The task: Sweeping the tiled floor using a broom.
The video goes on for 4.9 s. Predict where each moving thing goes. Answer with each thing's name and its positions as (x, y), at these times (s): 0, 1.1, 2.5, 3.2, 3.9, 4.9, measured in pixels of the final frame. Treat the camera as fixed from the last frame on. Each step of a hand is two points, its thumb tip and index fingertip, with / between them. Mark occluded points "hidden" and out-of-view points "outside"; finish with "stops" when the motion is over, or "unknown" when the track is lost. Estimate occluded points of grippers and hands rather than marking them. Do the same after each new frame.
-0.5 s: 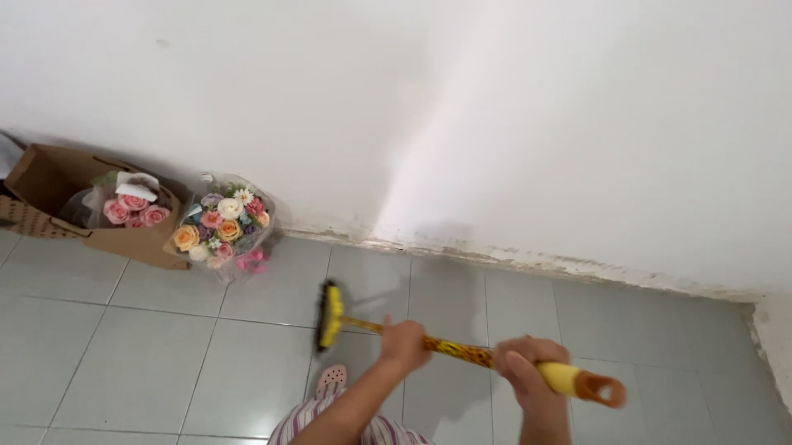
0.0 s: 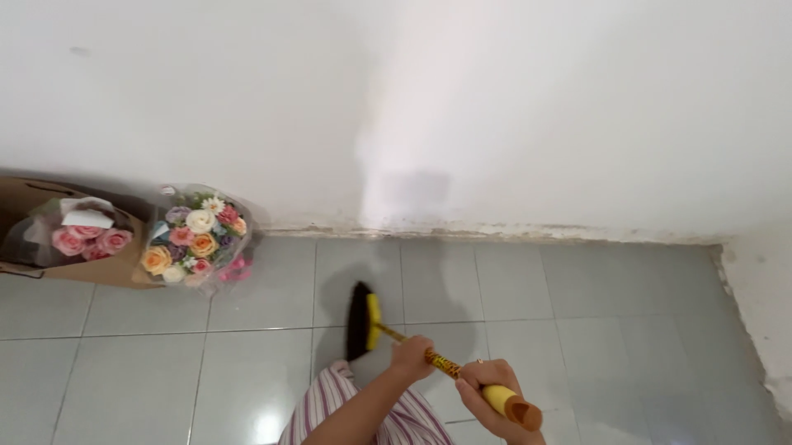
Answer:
yellow broom with leopard-print handle: (433, 357) (430, 338) (466, 342) (411, 332) (475, 325) (500, 315)
left hand: (434, 361)/(429, 355) (427, 340)/(422, 338) (468, 347)/(463, 342) (400, 334)/(402, 331) (462, 327)/(462, 321) (496, 321)/(493, 315)
right hand: (458, 380)/(480, 394) (452, 351)/(473, 360) (480, 360)/(509, 370) (477, 333)/(496, 348) (520, 337)/(544, 350) (527, 328)/(552, 337)

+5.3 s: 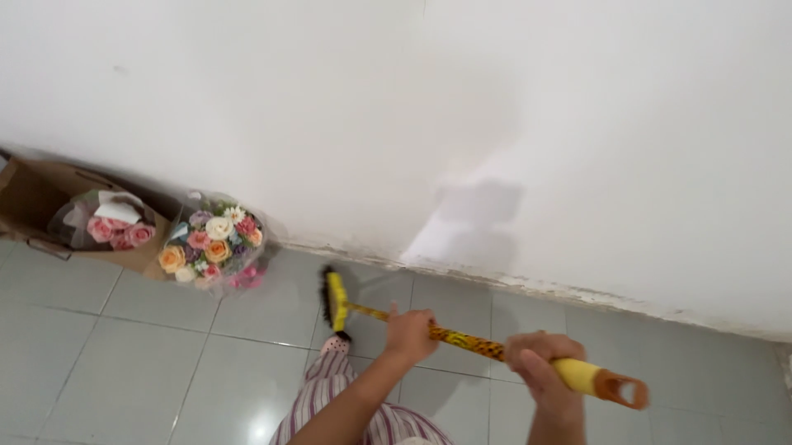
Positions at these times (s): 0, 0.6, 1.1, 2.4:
yellow broom with leopard-print handle: (443, 335) (429, 310) (457, 302) (438, 282)
left hand: (434, 337)/(433, 331) (425, 323)/(427, 325) (447, 315)/(446, 315) (425, 300)/(426, 299)
right hand: (521, 350)/(542, 374) (457, 314)/(466, 332) (530, 312)/(547, 330) (511, 274)/(529, 292)

